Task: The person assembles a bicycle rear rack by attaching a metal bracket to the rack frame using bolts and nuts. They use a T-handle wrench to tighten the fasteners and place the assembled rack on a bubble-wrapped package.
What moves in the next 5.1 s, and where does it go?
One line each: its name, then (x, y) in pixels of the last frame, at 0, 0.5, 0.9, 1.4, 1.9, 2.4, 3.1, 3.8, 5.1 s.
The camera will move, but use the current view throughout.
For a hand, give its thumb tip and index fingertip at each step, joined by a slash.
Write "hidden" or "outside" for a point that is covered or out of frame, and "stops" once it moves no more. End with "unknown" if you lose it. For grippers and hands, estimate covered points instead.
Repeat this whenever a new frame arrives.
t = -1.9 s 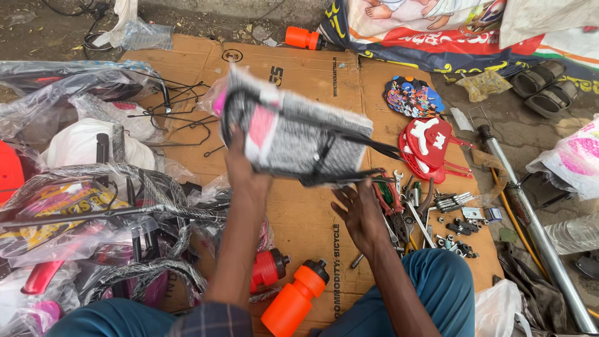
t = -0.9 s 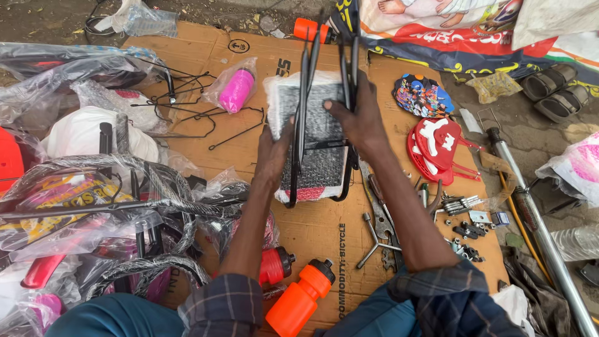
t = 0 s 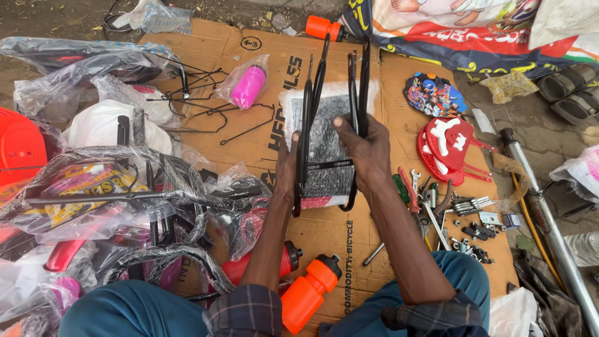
black metal rack frame: (329, 140) (330, 140) (335, 145) (348, 192) (348, 259) (351, 261) (364, 259) (367, 253) (365, 268)
bubble-wrapped seat pad: (328, 142) (317, 147) (318, 147) (316, 162) (320, 171) stops
left hand: (293, 133)/(290, 133) (288, 128)/(280, 128) (297, 137)/(289, 143) (298, 152)/(296, 161) (299, 161)/(301, 170) (297, 159)/(299, 173) (301, 160)/(298, 169) (299, 160)/(295, 170) (293, 160)/(298, 173)
right hand: (334, 123)/(339, 128) (331, 123)/(337, 126) (360, 125)/(349, 120) (328, 169)/(325, 157) (333, 177)/(333, 169) (334, 185)/(330, 180) (334, 174)/(335, 161) (331, 174)/(331, 164) (310, 173)/(309, 165)

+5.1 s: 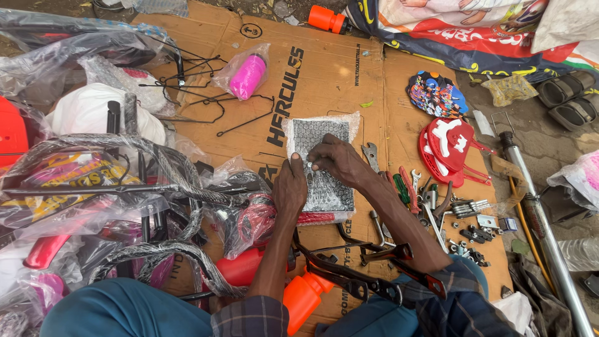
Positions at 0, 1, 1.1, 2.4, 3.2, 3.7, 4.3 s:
black metal rack frame: (365, 267) (364, 263) (363, 263) (363, 258) (339, 141) (339, 131) (340, 127)
bubble-wrapped seat pad: (320, 168) (319, 167) (318, 167) (319, 165) (331, 141) (331, 140) (334, 136)
left hand: (295, 153)/(299, 167) (291, 154)/(298, 167) (291, 153)/(299, 169) (289, 153)/(296, 167) (293, 144)/(300, 143) (292, 143)/(291, 135) (316, 158)/(293, 137)
right hand: (312, 168)/(311, 160) (311, 169)/(316, 162) (309, 167)/(315, 161) (341, 150)/(340, 143) (358, 133)/(366, 147) (358, 114)/(378, 114) (361, 114)/(361, 124)

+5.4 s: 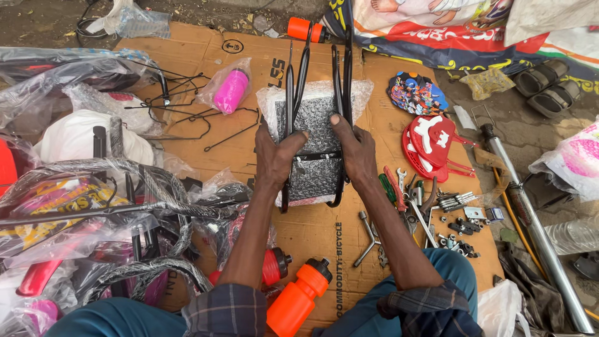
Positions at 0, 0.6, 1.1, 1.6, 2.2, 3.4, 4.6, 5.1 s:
black metal rack frame: (316, 131) (313, 124) (314, 123) stops
small silver nut: hidden (363, 200) (339, 178) (311, 153) hidden hidden hidden hidden
left hand: (305, 135)/(289, 130) (303, 128)/(273, 120) (304, 127)/(278, 122) (303, 123)/(282, 121) (305, 124)/(295, 130) (307, 126)/(285, 130) (306, 127)/(270, 123) (304, 125)/(284, 128)
right hand: (338, 120)/(336, 137) (367, 187)/(363, 193) (322, 204)/(320, 201) (308, 160)/(308, 151) (304, 159)/(304, 145) (303, 156)/(309, 157) (304, 162)/(307, 154) (303, 154)/(304, 153)

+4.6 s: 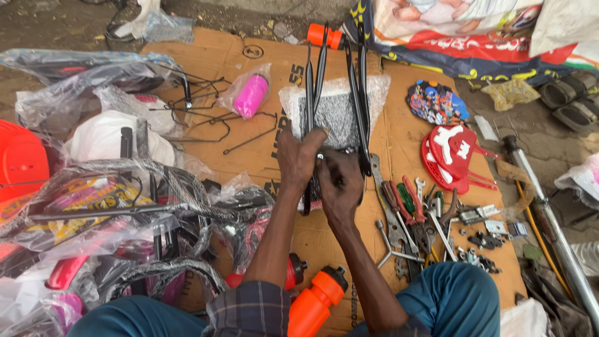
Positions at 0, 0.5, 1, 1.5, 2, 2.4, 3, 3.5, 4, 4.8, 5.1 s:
small silver nut: hidden hidden (334, 225) (366, 159) (343, 149) (343, 149) (343, 149) (344, 150) (344, 150) hidden hidden
left hand: (324, 128)/(287, 124) (323, 127)/(301, 130) (318, 121)/(295, 119) (320, 122)/(300, 119) (322, 124)/(295, 123) (324, 125)/(302, 124) (323, 127)/(316, 124) (321, 126)/(290, 126) (321, 125)/(314, 124) (320, 125)/(311, 124) (320, 127)/(303, 122)
right hand: (321, 164)/(324, 156) (319, 156)/(320, 155) (339, 225)/(335, 211) (365, 167)/(366, 154) (347, 155)/(346, 145) (348, 155)/(348, 144) (339, 157)/(351, 149) (340, 161)/(353, 167) (341, 161)/(352, 163) (343, 151)/(349, 147) (345, 154)/(348, 147)

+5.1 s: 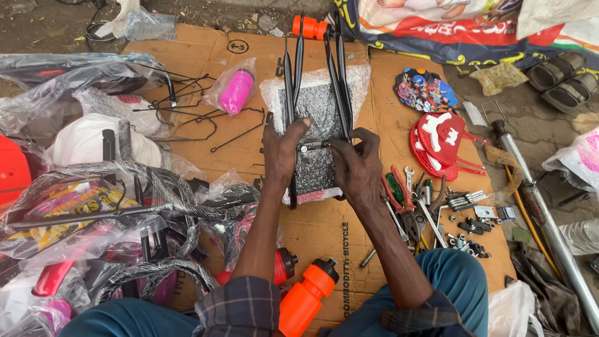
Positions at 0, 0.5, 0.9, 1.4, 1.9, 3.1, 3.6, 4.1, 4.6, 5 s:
black metal rack frame: (317, 120) (316, 121) (314, 120) (315, 119) (314, 119) (317, 127) (320, 130) (329, 134) stops
bubble-wrapped seat pad: (314, 136) (314, 137) (312, 136) (313, 135) (312, 134) (314, 142) (315, 143) (325, 147) stops
three-way socket wrench: (379, 245) (379, 245) (379, 245) (379, 245) (379, 245) (372, 171) (356, 170) (367, 184) (370, 190) (365, 193)
left hand: (306, 124)/(290, 119) (305, 122)/(296, 119) (305, 121)/(286, 112) (304, 121)/(289, 117) (303, 122)/(294, 118) (304, 130)/(294, 126) (310, 136)/(299, 131) (321, 147)/(300, 146) (323, 151)/(297, 141) (322, 151)/(300, 139)
right hand: (332, 150)/(335, 143) (333, 149)/(332, 143) (337, 146)/(356, 130) (337, 147)/(354, 129) (329, 149)/(333, 141) (372, 176)/(371, 168) (360, 169)/(385, 159) (365, 187)/(374, 187) (371, 184)/(375, 185) (377, 207)/(372, 181)

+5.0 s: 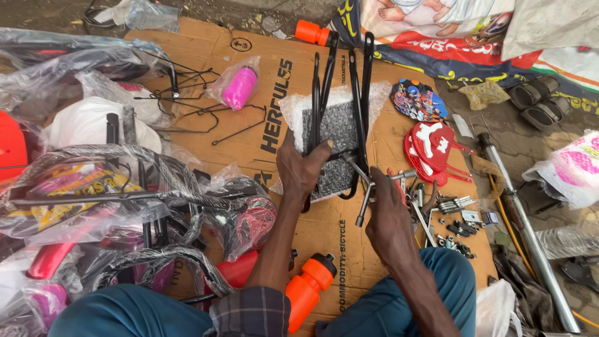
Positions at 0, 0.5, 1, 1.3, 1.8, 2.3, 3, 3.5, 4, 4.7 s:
three-way socket wrench: (372, 184) (371, 186) (378, 193) (348, 193) (353, 180) (350, 184) (345, 187) (344, 192) (349, 192) (349, 196)
left hand: (330, 144)/(307, 132) (330, 152)/(310, 143) (327, 141)/(299, 129) (327, 141)/(306, 128) (330, 144)/(310, 132) (327, 144)/(300, 127) (321, 178)/(320, 146) (331, 178)/(337, 165) (328, 181)/(335, 167) (324, 186)/(334, 168)
right hand: (378, 200)/(376, 175) (368, 181)/(370, 202) (375, 187)/(367, 188) (347, 194)/(347, 180) (352, 174)/(370, 175) (351, 178)/(335, 201) (353, 179)/(336, 189) (343, 210)/(358, 192) (359, 201)/(360, 196) (344, 216)/(364, 190)

